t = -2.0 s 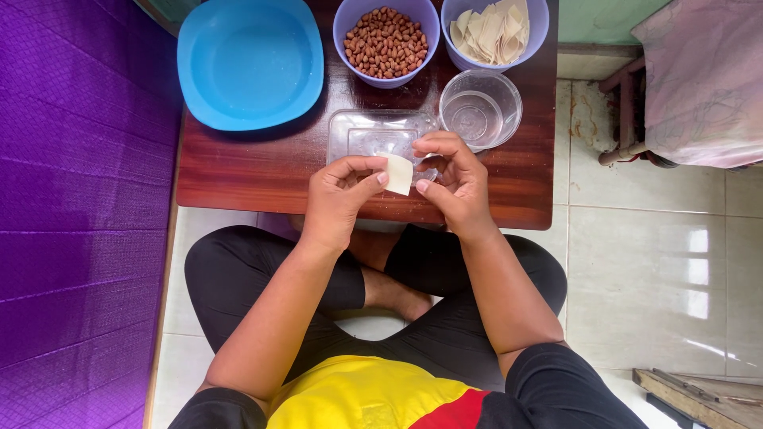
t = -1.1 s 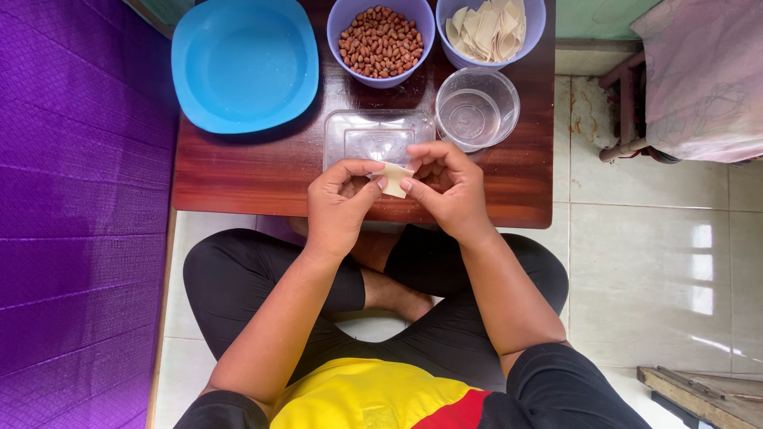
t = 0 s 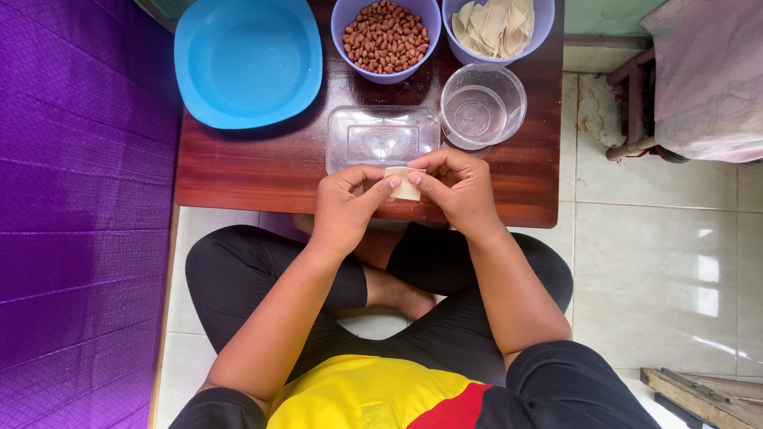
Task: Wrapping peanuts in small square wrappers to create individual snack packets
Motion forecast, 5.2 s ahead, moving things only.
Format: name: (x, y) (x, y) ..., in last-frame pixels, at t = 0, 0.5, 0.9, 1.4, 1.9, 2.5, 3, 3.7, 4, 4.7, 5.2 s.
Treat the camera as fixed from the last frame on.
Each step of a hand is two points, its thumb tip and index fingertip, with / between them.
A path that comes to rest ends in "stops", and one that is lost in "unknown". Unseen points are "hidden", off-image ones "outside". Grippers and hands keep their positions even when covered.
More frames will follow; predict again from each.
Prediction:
small square cream dough wrapper: (403, 184) (399, 181) (391, 174) (397, 170) (399, 183) (395, 175) (411, 194) (417, 198) (397, 174) stops
left hand: (394, 179)/(392, 174) (390, 175)/(388, 169) (382, 167)/(380, 163) (392, 174)/(387, 171) (409, 199)/(405, 194) (386, 170)/(383, 163) (408, 187)/(405, 183) (415, 194)/(411, 188) (387, 169)/(383, 164) (387, 173)/(383, 166) (385, 168)/(380, 161)
right hand: (410, 177)/(413, 165) (410, 176)/(411, 166) (403, 185)/(405, 182) (405, 179)/(410, 180) (405, 177)/(410, 179) (408, 172)/(410, 172) (410, 173)/(411, 173) (417, 168)/(419, 169) (408, 175)/(411, 176) stops

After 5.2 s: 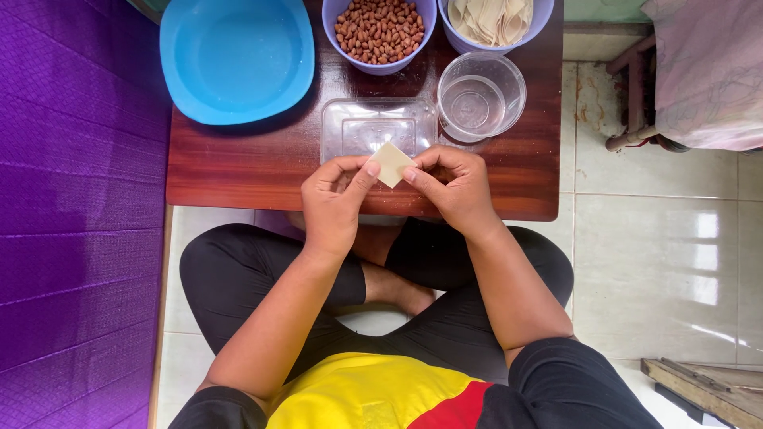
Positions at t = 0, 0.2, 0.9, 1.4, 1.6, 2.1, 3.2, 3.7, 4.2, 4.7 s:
small square cream dough wrapper: (390, 164) (414, 196) (407, 191) (391, 169) (390, 169) (385, 166) (374, 169) (380, 156) (345, 161) (346, 159)
left hand: (379, 164)/(374, 156) (409, 188)/(404, 181) (409, 191)/(403, 182) (382, 170)/(377, 163) (385, 172)/(376, 163) (377, 169)/(371, 161) (367, 184)/(358, 163) (369, 168)/(363, 149) (340, 174)/(339, 144) (341, 175)/(340, 141)
right hand: (403, 169)/(407, 171) (405, 169)/(408, 172) (405, 169)/(407, 165) (402, 172)/(410, 162) (401, 173)/(407, 163) (400, 167)/(402, 165) (387, 177)/(393, 157) (376, 179)/(384, 140) (353, 181)/(363, 141) (347, 175)/(354, 142)

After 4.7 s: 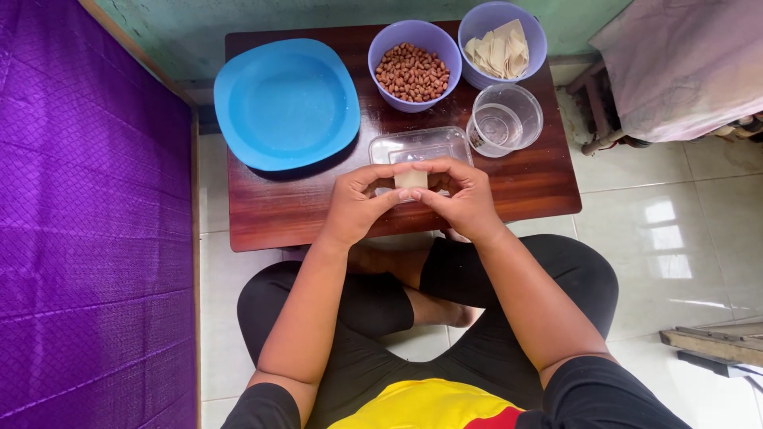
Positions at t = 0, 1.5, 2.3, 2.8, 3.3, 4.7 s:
small square cream dough wrapper: (411, 180) (421, 181) (419, 186) (426, 196) stops
left hand: (411, 194)/(405, 165) (410, 184)/(411, 176) (415, 182)/(412, 188) (423, 197)/(418, 192) (424, 198)/(418, 196) (430, 198)/(415, 203)
right hand: (413, 194)/(417, 165) (430, 197)/(432, 170) (430, 190)/(433, 167) (438, 182)/(435, 185) (439, 184)/(435, 181) (437, 192)/(439, 198)

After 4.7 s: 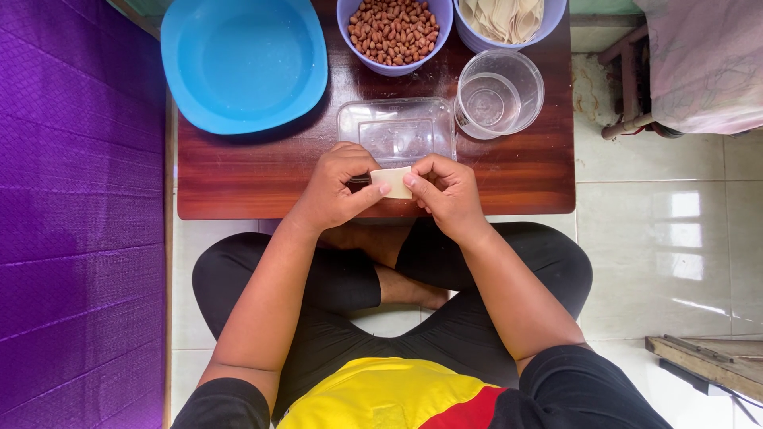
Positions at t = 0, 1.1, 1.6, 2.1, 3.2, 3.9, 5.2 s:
left hand: (392, 186)/(377, 189) (376, 162)/(365, 186) (386, 174)/(365, 186) (387, 177)/(369, 189) (389, 181)/(369, 187) stops
right hand: (407, 177)/(409, 184) (391, 198)/(402, 203) (392, 197)/(402, 201) (392, 197)/(404, 201) (401, 184)/(403, 182) stops

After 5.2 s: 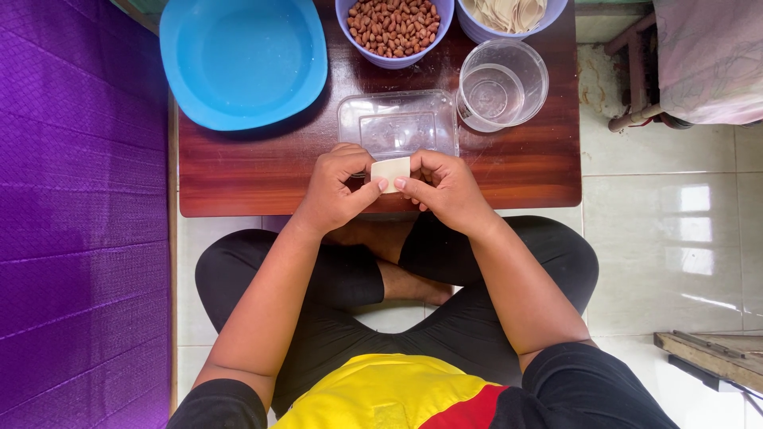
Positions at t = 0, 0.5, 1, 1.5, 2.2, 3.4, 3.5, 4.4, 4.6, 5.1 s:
small square cream dough wrapper: (390, 174) (391, 177) (392, 179) (389, 179) (389, 182) (391, 184) (391, 184) (386, 159) (389, 150) (393, 146)
left hand: (389, 181)/(369, 188) (388, 183)/(369, 188) (388, 184)/(369, 190) (387, 183)/(365, 190) (387, 186)/(364, 193) (390, 189)/(367, 197) (388, 190)/(367, 197) (377, 157)/(369, 175) (379, 146)/(374, 154) (382, 160)/(379, 143)
right hand: (399, 183)/(402, 181) (398, 187)/(402, 186) (395, 191)/(399, 191) (392, 191)/(396, 192) (390, 194)/(393, 195) (391, 199)/(394, 198) (391, 199)/(394, 199) (398, 164)/(401, 157) (403, 158)/(406, 152) (408, 160)/(408, 142)

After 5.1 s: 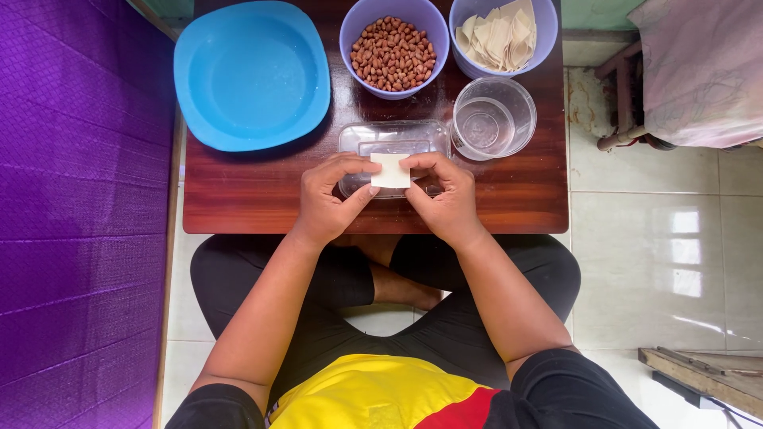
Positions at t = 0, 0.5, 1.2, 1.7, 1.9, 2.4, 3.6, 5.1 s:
small square cream dough wrapper: (390, 170) (392, 170) (387, 182) (392, 195) (391, 194) (384, 186) (378, 179) (375, 181)
left hand: (379, 184)/(377, 169) (381, 189)/(379, 168) (377, 178)/(375, 176) (385, 185)/(379, 191) (385, 183)/(378, 190) (373, 174)/(370, 181) (372, 176)/(367, 177) (369, 171)/(367, 172)
right hand: (404, 183)/(404, 166) (409, 181)/(413, 147) (396, 182)/(400, 162) (390, 186)/(391, 184) (390, 186)/(392, 186) (397, 180)/(397, 181) (390, 182)/(393, 183) (383, 194)/(391, 196)

